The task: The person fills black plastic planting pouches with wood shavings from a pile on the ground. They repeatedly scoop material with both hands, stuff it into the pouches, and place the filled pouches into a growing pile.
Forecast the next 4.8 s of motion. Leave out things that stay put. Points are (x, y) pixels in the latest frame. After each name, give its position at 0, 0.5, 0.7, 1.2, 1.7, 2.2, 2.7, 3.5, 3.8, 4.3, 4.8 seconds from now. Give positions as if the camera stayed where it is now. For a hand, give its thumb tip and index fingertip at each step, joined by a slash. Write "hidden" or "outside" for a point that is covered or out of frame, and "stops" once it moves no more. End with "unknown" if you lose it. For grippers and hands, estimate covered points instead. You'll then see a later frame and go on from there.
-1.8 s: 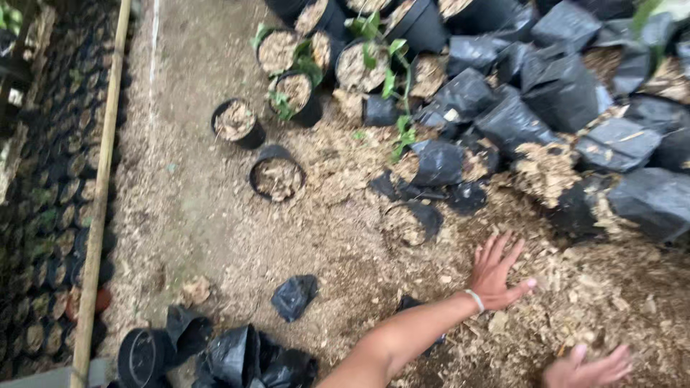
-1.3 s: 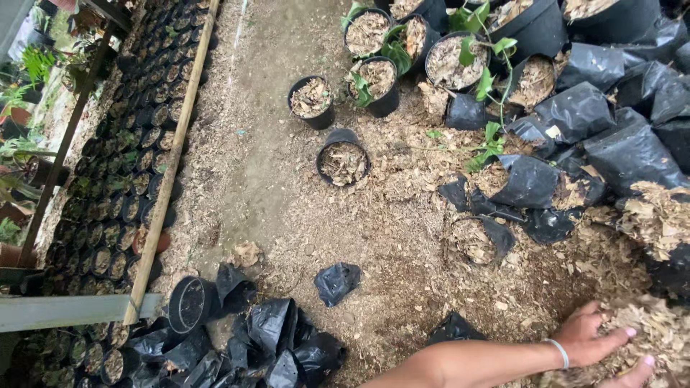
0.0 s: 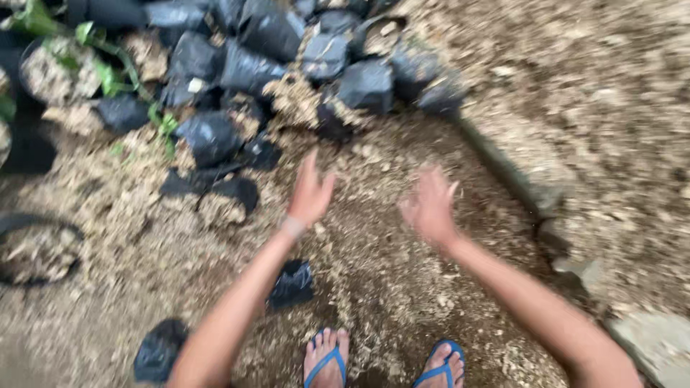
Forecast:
black plastic planting pouch: (291, 283) (306, 266) (309, 266) (315, 251) (319, 245) (328, 235) (349, 174) (343, 168) (338, 165) (324, 160) (360, 173)
left hand: (334, 170)/(315, 147) (306, 291)/(283, 248) (312, 289)/(287, 253) (324, 269)/(294, 245) (330, 264)/(294, 239) (336, 255)/(306, 232) (339, 166)/(330, 156) (321, 144)/(341, 148) (313, 145)/(330, 149) (309, 139)/(324, 144) (348, 148)/(343, 158)
right hand: (409, 194)/(414, 175) (378, 181)/(378, 169) (380, 179)/(374, 157) (378, 181)/(399, 150) (395, 199)/(390, 179) unknown

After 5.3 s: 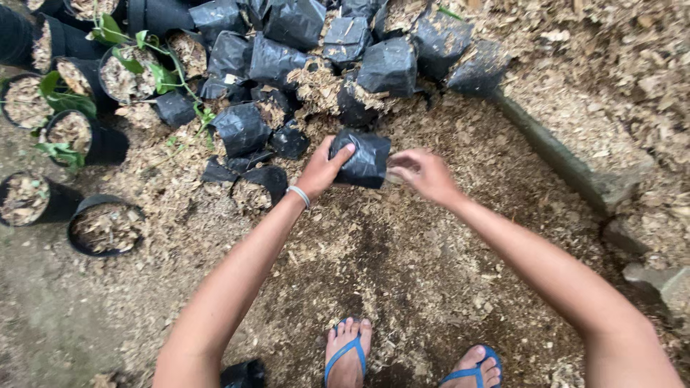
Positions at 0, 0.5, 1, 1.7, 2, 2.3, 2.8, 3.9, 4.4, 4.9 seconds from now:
black plastic planting pouch: (361, 158) (373, 165) (356, 153) (382, 142) (388, 159) (387, 147) (399, 153) (366, 144) (210, 327) (234, 349)
black plastic planting pouch: (260, 188) (260, 188) (260, 188) (260, 188) (260, 188) (260, 188) (260, 188) (260, 188) (260, 188) (280, 191)
left hand: (348, 146)/(348, 145) (359, 144)/(356, 147) (337, 131)/(340, 128) (377, 137)/(358, 120) (376, 127)/(382, 114) (375, 121)/(380, 108) (397, 127)/(399, 113) (372, 137)/(367, 126) (243, 290)/(229, 274) (265, 182)/(260, 181)
right hand: (394, 171)/(391, 160) (366, 179)/(370, 153) (401, 160)/(399, 144) (397, 160)/(389, 154) (368, 186)/(364, 171) (378, 177)/(373, 160) (382, 182)/(378, 154) (408, 179)/(409, 161) (408, 195)/(398, 173) (402, 195)/(403, 170)

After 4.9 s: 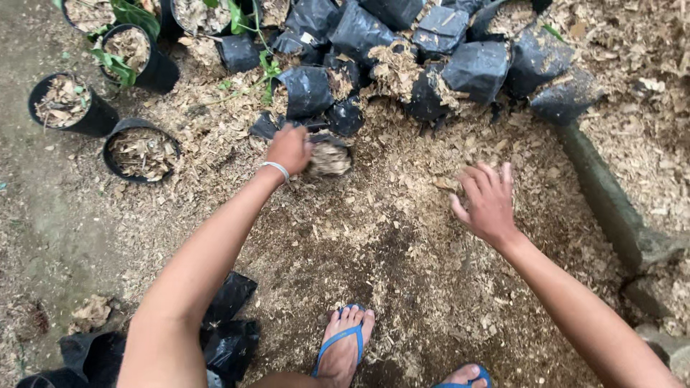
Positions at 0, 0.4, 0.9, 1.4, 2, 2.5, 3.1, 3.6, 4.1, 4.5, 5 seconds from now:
black plastic planting pouch: (327, 156) (422, 181) (418, 171) (398, 167) (382, 159) (377, 175) (388, 173) (441, 170) (462, 153) (459, 154) (461, 141)
left hand: (310, 142)/(305, 140) (397, 161)/(389, 167) (396, 137)/(415, 156) (398, 146)/(390, 142) (386, 144)/(371, 133) (381, 158)/(364, 148) (391, 154)/(386, 156) (444, 141)/(432, 159) (450, 143)/(442, 136) (455, 158)/(437, 131) (459, 151)/(442, 119)
right hand: (449, 196)/(457, 170) (411, 214)/(436, 158) (413, 203)/(433, 159) (423, 180)/(425, 169) (497, 164)/(499, 165) (565, 156)/(564, 153) outside (623, 293)/(620, 282) (482, 154)/(466, 150) (471, 174)/(461, 162) (466, 168)/(457, 163)

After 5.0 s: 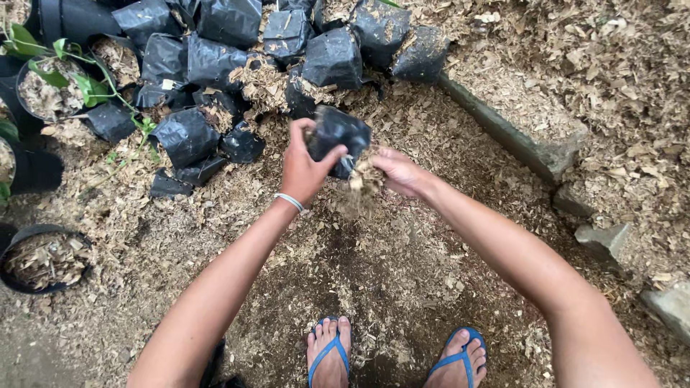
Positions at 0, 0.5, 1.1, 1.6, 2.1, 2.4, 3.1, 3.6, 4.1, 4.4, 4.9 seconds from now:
black plastic planting pouch: (340, 140) (355, 142) (356, 159) (354, 155) (363, 161) (349, 160) (371, 138) (371, 127) (333, 120) (288, 200) (179, 339)
left hand: (342, 149)/(315, 127) (334, 145)/(322, 134) (343, 145)/(349, 133) (331, 147)/(344, 133) (324, 135)/(323, 152) (314, 127)/(314, 158) (342, 131)/(343, 140) (335, 124)/(334, 121) (310, 133)/(308, 128) (263, 203)/(264, 193) (182, 317)/(167, 304)
right hand: (362, 159)/(356, 157) (377, 150)/(364, 150) (364, 163)/(346, 156) (351, 166)/(350, 165) (365, 166)/(350, 150) (394, 140)/(394, 136) (395, 130)/(394, 137) (395, 124)/(387, 119) (380, 147)/(381, 149) (383, 187)/(364, 168) (399, 183)/(390, 149)

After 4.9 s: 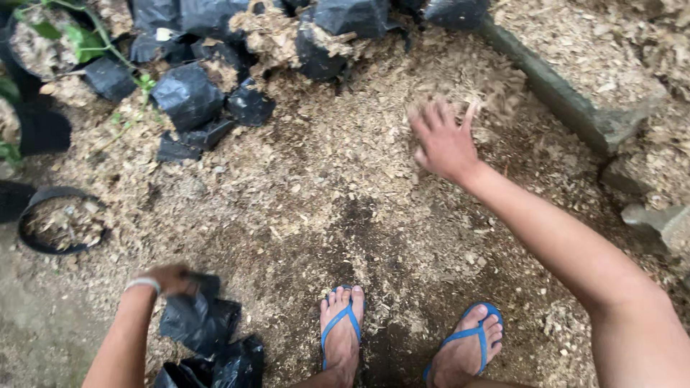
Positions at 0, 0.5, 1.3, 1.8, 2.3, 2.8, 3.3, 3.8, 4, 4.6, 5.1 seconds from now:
black plastic planting pouch: (192, 302) (195, 254) stops
black plastic planting pouch: (187, 96) (173, 98) (356, 177) (351, 190) (343, 204) (349, 205) (350, 202) (347, 203) (353, 205) (356, 204) (351, 199)
left hand: (195, 277)/(181, 263) (209, 112)/(189, 106) (355, 213)/(315, 159) (351, 224)/(335, 161) (346, 230)/(339, 177) (361, 245)/(350, 187) (360, 242)/(348, 184) (359, 242)/(347, 183) (358, 244)/(348, 184) (361, 246)/(351, 185) (356, 238)/(347, 181)
right hand: (421, 148)/(413, 108) (414, 175)/(412, 142) (356, 219)/(364, 160) (374, 222)/(367, 154) (379, 191)/(375, 176) (367, 215)/(372, 198) (367, 219)/(368, 199) (368, 223)/(368, 210) (381, 210)/(376, 208) (395, 194)/(396, 201) (433, 132)/(424, 140)

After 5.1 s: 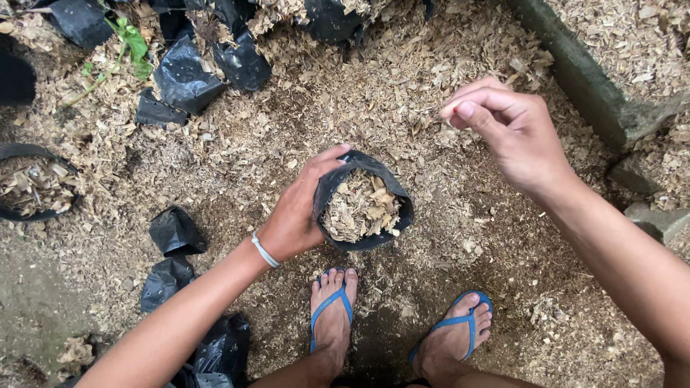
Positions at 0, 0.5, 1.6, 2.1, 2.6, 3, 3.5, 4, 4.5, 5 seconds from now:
black plastic planting pouch: (362, 203) (361, 202) (356, 195) (357, 194) (351, 190) (358, 185) (349, 176) (346, 177) (335, 160) (346, 129)
left hand: (358, 227)/(350, 165) (357, 227)/(348, 165) (356, 217)/(348, 159) (355, 219)/(344, 157) (331, 207)/(344, 155) (343, 207)/(343, 151) (327, 200)/(333, 147) (322, 201)/(329, 147) (332, 161)/(314, 121) (339, 119)/(319, 91)
right hand: (457, 110)/(445, 118) (442, 138)/(438, 143) (363, 202)/(367, 183) (388, 189)/(393, 175) (358, 195)/(355, 184) (388, 170)/(390, 165) (487, 60)/(484, 66) (487, 58)/(469, 73) (374, 104)/(353, 116) (400, 127)/(390, 122)

